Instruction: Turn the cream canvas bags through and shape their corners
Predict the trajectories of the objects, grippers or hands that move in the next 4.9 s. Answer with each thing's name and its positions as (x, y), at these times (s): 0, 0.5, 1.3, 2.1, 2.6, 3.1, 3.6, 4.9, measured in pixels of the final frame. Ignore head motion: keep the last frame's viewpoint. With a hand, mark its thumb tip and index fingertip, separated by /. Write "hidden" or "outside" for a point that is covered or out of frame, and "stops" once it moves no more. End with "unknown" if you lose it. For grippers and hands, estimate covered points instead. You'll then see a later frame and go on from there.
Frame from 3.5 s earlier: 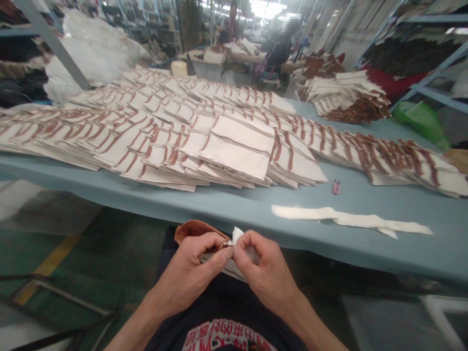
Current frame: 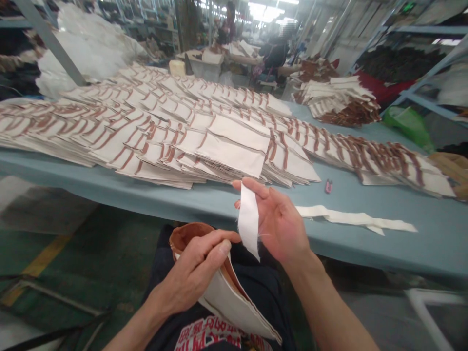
cream canvas bag with brown lining: (221, 288) (226, 283) (224, 280) (218, 281) (207, 270) (216, 268) (209, 261) (207, 258)
short white fabric strip: (249, 220) (252, 240) (246, 247) (241, 252) (227, 272) (227, 277) (230, 266) (224, 251)
left hand: (226, 241)/(240, 243) (233, 239)/(238, 251) (227, 233)/(224, 260) (207, 232)/(206, 256) (190, 222)/(198, 252) (211, 251)/(211, 264) (213, 248)/(220, 259) (212, 251)/(214, 252)
right hand: (265, 187)/(243, 182) (252, 227)/(255, 236) (254, 247)/(258, 260) (238, 236)/(240, 251) (224, 277)/(225, 286) (228, 273)/(232, 285) (233, 260)/(233, 275) (217, 241)/(221, 253)

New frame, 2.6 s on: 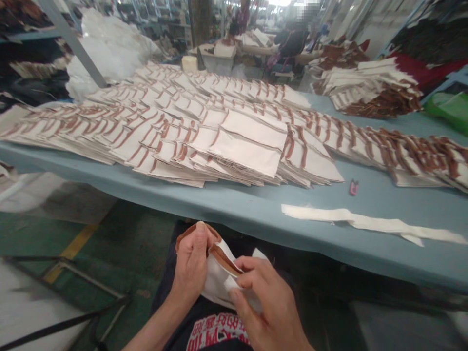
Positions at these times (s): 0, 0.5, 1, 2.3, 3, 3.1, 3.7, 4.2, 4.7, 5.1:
cream canvas bag with brown lining: (221, 275) (229, 272) (223, 267) (221, 262) (219, 262) (219, 262) (207, 264) (209, 266) (224, 284) (228, 281)
short white fabric strip: (241, 278) (241, 282) (245, 274) (238, 256) (234, 260) (234, 260) (232, 276) (235, 273) (246, 310) (244, 306)
left hand: (203, 224)/(211, 254) (225, 255)/(224, 267) (227, 252)/(234, 264) (226, 256)/(227, 256) (216, 255)/(225, 260) (216, 255)/(225, 262) (213, 259)/(223, 267) (216, 256)/(227, 264) (221, 271)/(229, 279) (218, 266)/(228, 271)
right hand: (238, 283)/(239, 293) (242, 278)/(246, 291) (248, 268)/(249, 284) (231, 245)/(235, 258) (226, 246)/(233, 257) (225, 247)/(233, 258) (222, 254)/(231, 262) (235, 235)/(233, 245) (240, 265)/(243, 266) (240, 265)/(246, 269)

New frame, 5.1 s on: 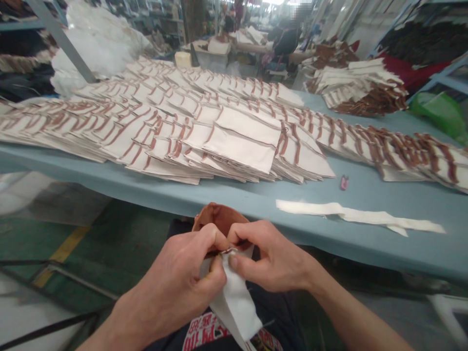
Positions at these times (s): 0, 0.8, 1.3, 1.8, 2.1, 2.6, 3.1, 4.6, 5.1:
cream canvas bag with brown lining: (223, 273) (224, 275) (228, 280) (233, 279) (234, 280) (236, 284) (234, 283) (249, 284) (237, 285)
short white fabric strip: (238, 295) (238, 287) (240, 283) (241, 284) (241, 289) (242, 296) (243, 303) (241, 302) (239, 301)
left hand: (213, 259)/(223, 263) (217, 252)/(224, 259) (218, 251)/(232, 254) (218, 250)/(236, 253) (221, 254)/(241, 259) (222, 258)/(237, 259) (229, 262)/(226, 275) (236, 264)/(211, 272) (231, 252)/(217, 270)
right hand: (235, 257)/(240, 260) (230, 252)/(240, 255) (231, 255)/(238, 256) (230, 254)/(238, 256) (239, 260)/(239, 260) (241, 266)/(243, 265) (247, 273)/(250, 274) (246, 260)/(251, 277) (243, 264)/(241, 278)

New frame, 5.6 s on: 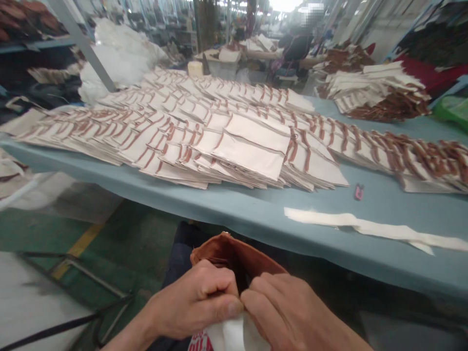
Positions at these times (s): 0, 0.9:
short white fabric strip: (234, 334) (251, 322)
left hand: (248, 309)/(222, 316) (234, 280)/(224, 292)
right hand: (252, 307)/(251, 319) (249, 280)/(247, 295)

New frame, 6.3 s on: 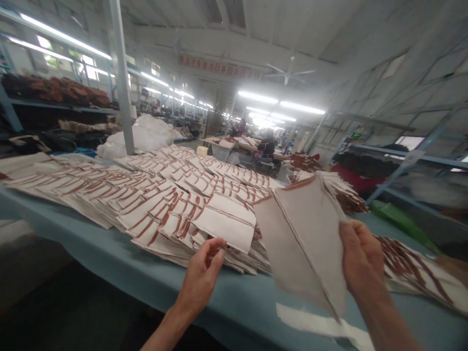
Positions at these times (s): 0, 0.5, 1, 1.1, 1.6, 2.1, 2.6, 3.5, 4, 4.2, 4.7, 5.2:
cream canvas bag with brown lining: (303, 244) (300, 345) outside outside outside outside outside outside outside outside outside outside
left hand: (224, 250)/(224, 243) (238, 305)/(237, 284) outside outside outside outside outside outside outside outside outside outside

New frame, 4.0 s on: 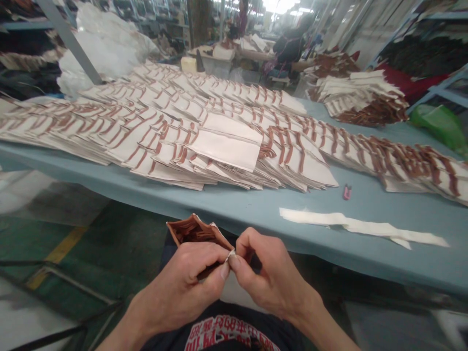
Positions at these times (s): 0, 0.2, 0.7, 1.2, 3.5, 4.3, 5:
cream canvas bag with brown lining: (227, 273) (232, 284) (230, 287) (226, 285) (247, 258) (257, 254) (252, 255)
left hand: (224, 262)/(227, 284) (221, 257)/(222, 280) (218, 254)/(223, 279) (220, 268)/(225, 282) (251, 247)/(248, 262) (271, 215)/(268, 217) (269, 218)/(269, 215)
right hand: (234, 256)/(243, 266) (228, 254)/(240, 265) (221, 266)/(232, 265) (230, 276)/(236, 286) (283, 208)/(287, 210) (272, 210)/(275, 209) (277, 207)/(278, 211)

